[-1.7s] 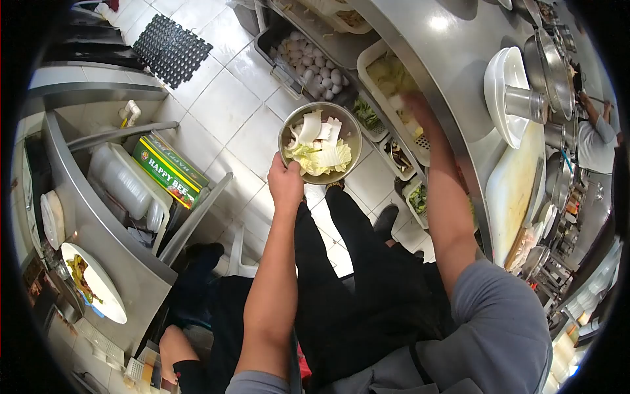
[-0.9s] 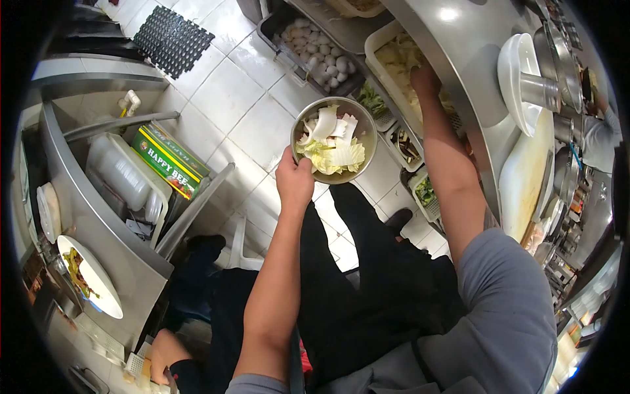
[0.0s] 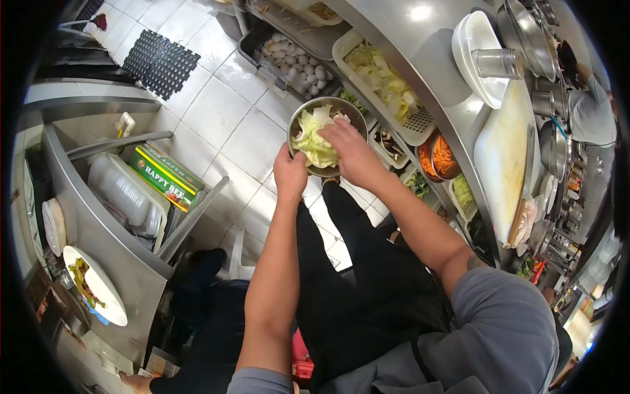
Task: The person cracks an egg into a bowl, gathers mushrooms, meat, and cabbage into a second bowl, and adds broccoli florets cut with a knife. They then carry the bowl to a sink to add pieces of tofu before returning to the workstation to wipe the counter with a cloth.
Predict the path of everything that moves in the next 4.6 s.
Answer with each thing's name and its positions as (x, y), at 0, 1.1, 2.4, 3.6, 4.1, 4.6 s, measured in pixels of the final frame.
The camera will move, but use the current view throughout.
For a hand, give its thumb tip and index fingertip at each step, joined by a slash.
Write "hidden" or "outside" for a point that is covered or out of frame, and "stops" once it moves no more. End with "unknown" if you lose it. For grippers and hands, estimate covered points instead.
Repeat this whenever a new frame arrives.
steel bowl of cabbage and mushrooms: (327, 136) (306, 169) (338, 149) (346, 138) stops
handful of napa cabbage leaves: (315, 133) (307, 170) (338, 150) (342, 139) stops
left hand: (301, 154)/(301, 144) (283, 188)/(284, 174) (321, 157)/(323, 149) (330, 147)/(330, 142) stops
right hand: (340, 153)/(321, 132) (414, 92)/(423, 84) (403, 199)/(402, 194) (423, 170)/(428, 165) (441, 182)/(444, 178) (437, 178)/(439, 176)

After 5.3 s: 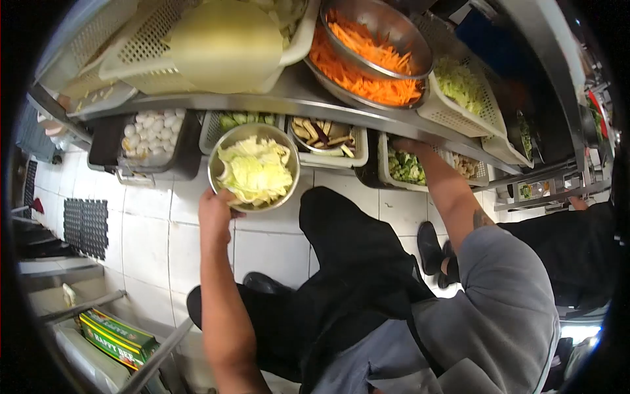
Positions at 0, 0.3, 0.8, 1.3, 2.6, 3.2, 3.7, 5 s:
steel bowl of cabbage and mushrooms: (254, 167) (247, 177) (462, 233) (592, 281) (576, 314) (567, 274) (583, 277) (592, 307)
handful of napa cabbage leaves: (255, 173) (247, 180) (461, 244) (591, 284) (575, 315) (566, 276) (582, 278) (592, 308)
bunch of broccoli florets: (402, 150) (441, 197) (578, 243) hidden hidden hidden hidden hidden
left hand: (229, 191)/(233, 183) (214, 194)/(216, 187) (399, 228)/(383, 205) (605, 257)/(595, 255) (578, 316)/(574, 314) (568, 273)/(564, 273) (586, 273)/(582, 271) (591, 304)/(589, 304)
right hand: (395, 147)/(398, 129) (423, 196)/(431, 179) (566, 239)/(546, 219) unknown

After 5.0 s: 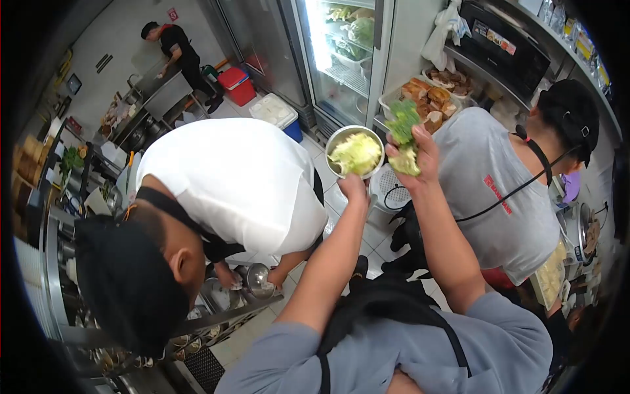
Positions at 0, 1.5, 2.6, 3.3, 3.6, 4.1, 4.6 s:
steel bowl of cabbage and mushrooms: (354, 153) (266, 163) (204, 188) (131, 183) stops
handful of napa cabbage leaves: (355, 155) (267, 163) (205, 188) (131, 183) stops
bunch of broccoli florets: (403, 136) (343, 93) (181, 120) (124, 164) (121, 180) stops
white paper order ticket: hidden hidden (51, 176) (51, 176) (51, 176) (51, 182) (63, 146)
left hand: (354, 173)/(351, 167) (266, 172)/(266, 171) (211, 191)/(212, 195) (135, 183)/(137, 187) (84, 174)/(83, 181) (49, 188)/(50, 194) (62, 156)/(62, 158)
right hand: (414, 127)/(408, 114) (335, 78)/(334, 77) (175, 113)/(173, 116) (121, 159)/(119, 163) (119, 173)/(116, 179) stops

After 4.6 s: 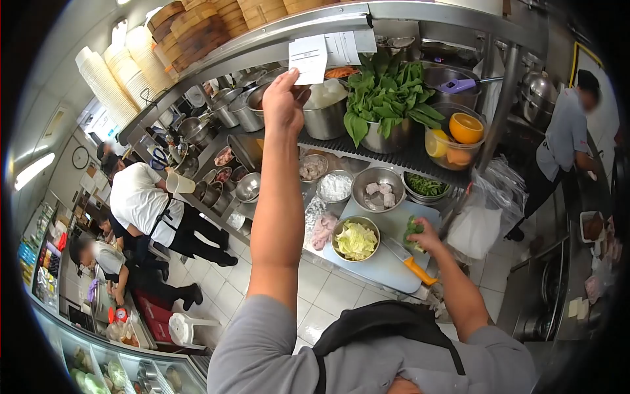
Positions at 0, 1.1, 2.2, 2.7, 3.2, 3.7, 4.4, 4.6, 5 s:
bunch of broccoli florets: (413, 232) (355, 234) (363, 238) stops
white paper order ticket: (308, 59) hidden hidden hidden (328, 60) stops
chef's knife with orange handle: (408, 259) hidden (448, 296) (438, 284) (458, 291) (495, 284) (475, 279) (461, 282) (452, 283)
broccoli floret: hidden (350, 227) (424, 280) (464, 295) (481, 299) (474, 299) (470, 294) (477, 289) (477, 290)
left hand: (291, 69)/(295, 70) (346, 230)/(347, 218) (424, 276)/(431, 270) (462, 296)/(467, 289) (476, 303)/(483, 296) (475, 293)/(483, 292) (470, 294)/(475, 290) stops
right hand: (408, 238)/(414, 224) (368, 234)/(368, 217) (441, 313)/(456, 303) (450, 323)/(473, 304) (474, 327)/(491, 307) (492, 316)/(501, 303) (480, 319)/(486, 303) (473, 320)/(484, 300) (469, 320)/(483, 299)

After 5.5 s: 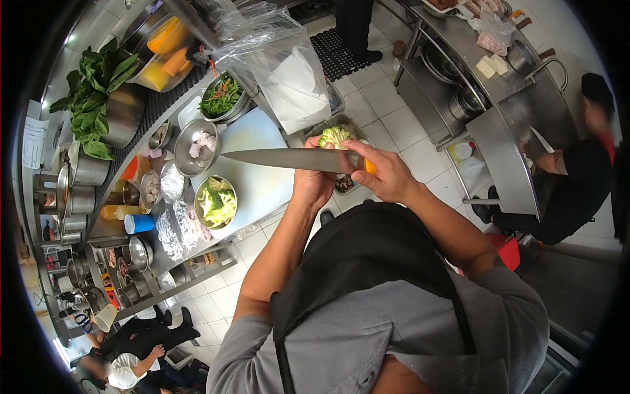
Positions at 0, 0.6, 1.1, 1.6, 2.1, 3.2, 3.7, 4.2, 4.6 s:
chef's knife with orange handle: (300, 160) (303, 171) (323, 144) (341, 130) (354, 155) (352, 157) (304, 128) (290, 149) (318, 128)
broccoli floret: (336, 139) (331, 146) (329, 159) (302, 160) (196, 206) hidden hidden hidden hidden
broccoli floret: hidden hidden hidden hidden hidden (208, 188) (304, 149) (328, 135) (326, 161)
left hand: (325, 143)/(325, 139) (323, 152)/(319, 143) (323, 159)/(323, 150) (283, 161)/(296, 150) (198, 205)/(191, 202) (209, 184)/(201, 181) (295, 150)/(296, 135) (326, 149)/(322, 131) (314, 158)/(323, 138)
right hand: (353, 178)/(349, 142) (353, 184)/(345, 149) (363, 164)/(361, 133) (375, 155)/(376, 140) (376, 169)/(379, 161) (383, 173)/(386, 166) (349, 155)/(348, 124) (348, 167)/(345, 130) (363, 153)/(357, 124)

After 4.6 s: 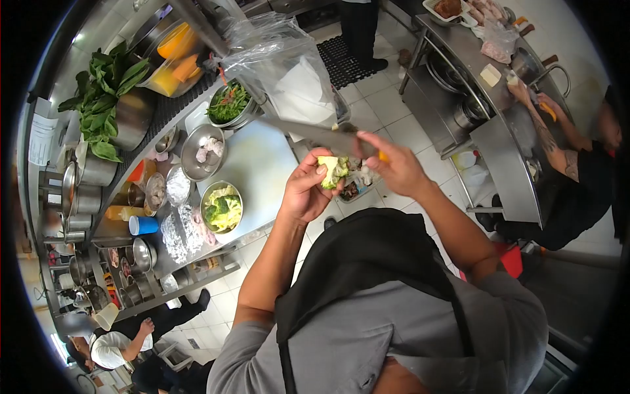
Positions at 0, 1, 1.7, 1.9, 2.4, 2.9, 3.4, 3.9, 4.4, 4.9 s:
chef's knife with orange handle: (325, 138) (303, 157) (295, 173) (312, 161) (336, 127) (313, 132) (309, 138) (302, 166) (290, 188) (300, 189)
broccoli floret: (333, 170) (332, 153) (331, 159) (328, 174) (327, 166) (328, 166) (323, 165) (327, 157) (328, 164) (331, 167)
left hand: (321, 168)/(330, 148) (332, 172)/(318, 145) (336, 183)/(322, 154) (332, 182)/(319, 156) (334, 184)/(319, 150) (326, 179)/(320, 148) (334, 180)/(317, 146) (331, 179)/(317, 152) (334, 181)/(318, 155) (339, 190)/(324, 164)
right hand: (368, 164)/(363, 134) (354, 183)/(353, 147) (350, 191)/(347, 154) (357, 178)/(357, 147) (375, 163)/(375, 142) (365, 170)/(361, 141) (363, 175)/(359, 146) (355, 191)/(350, 155) (349, 202)/(339, 168) (356, 198)/(347, 165)

